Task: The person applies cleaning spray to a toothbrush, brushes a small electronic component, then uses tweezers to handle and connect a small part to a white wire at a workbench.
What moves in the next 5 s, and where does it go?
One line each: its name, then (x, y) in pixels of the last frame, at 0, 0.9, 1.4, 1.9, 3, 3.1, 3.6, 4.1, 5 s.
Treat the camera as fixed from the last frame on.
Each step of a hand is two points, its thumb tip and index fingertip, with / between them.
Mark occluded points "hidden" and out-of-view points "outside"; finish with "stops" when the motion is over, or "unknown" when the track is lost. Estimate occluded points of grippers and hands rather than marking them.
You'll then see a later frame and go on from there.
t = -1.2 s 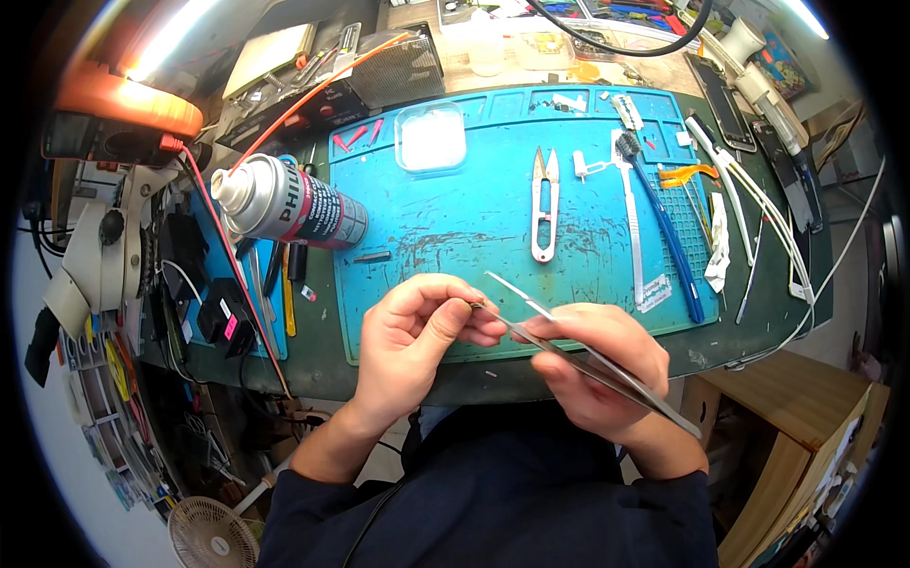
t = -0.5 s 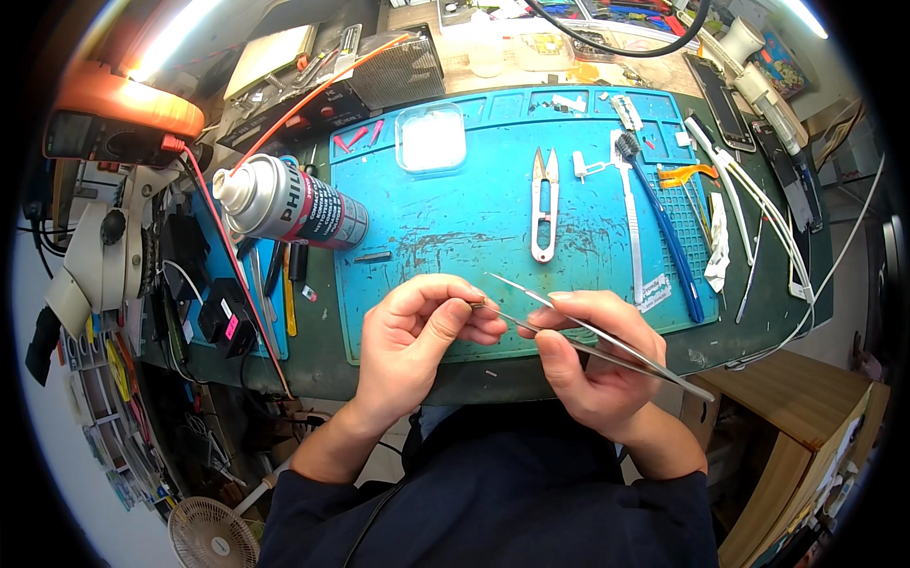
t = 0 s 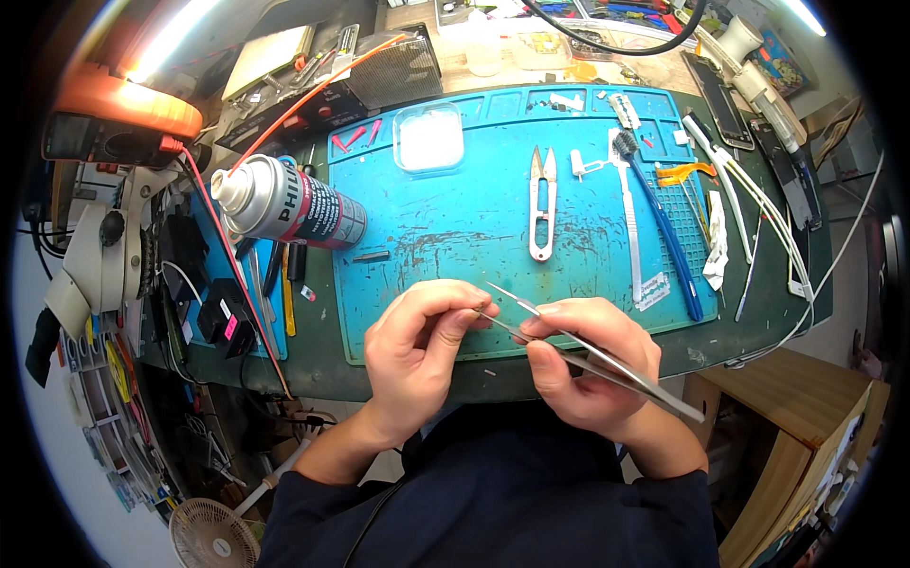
long metal tweezers: (594, 356) (621, 287) stops
tiny electronic connector part: (476, 311) (519, 276) (544, 255) (499, 263) (511, 272) (512, 275) (512, 286) hidden hidden
white multi-plug charging cable: (759, 202) (759, 202) (727, 193) (695, 373) (683, 364) (683, 364) (685, 369) (771, 369) (657, 383)
left hand: (467, 308)/(475, 297) (457, 294)/(460, 285) (531, 264)/(544, 251) (494, 272)/(505, 258) (500, 277)/(510, 266) (500, 278)/(510, 267) (501, 286)/(513, 274) (487, 251)/(500, 223) (325, 397)/(308, 388)
right hand: (519, 346)/(540, 310) (694, 226)/(688, 195) (735, 215)/(730, 195) (543, 304)/(546, 291) (532, 293)/(533, 283) (532, 292)/(533, 284) (531, 297)/(536, 288) (646, 204)/(639, 184) (526, 301)/(496, 291)

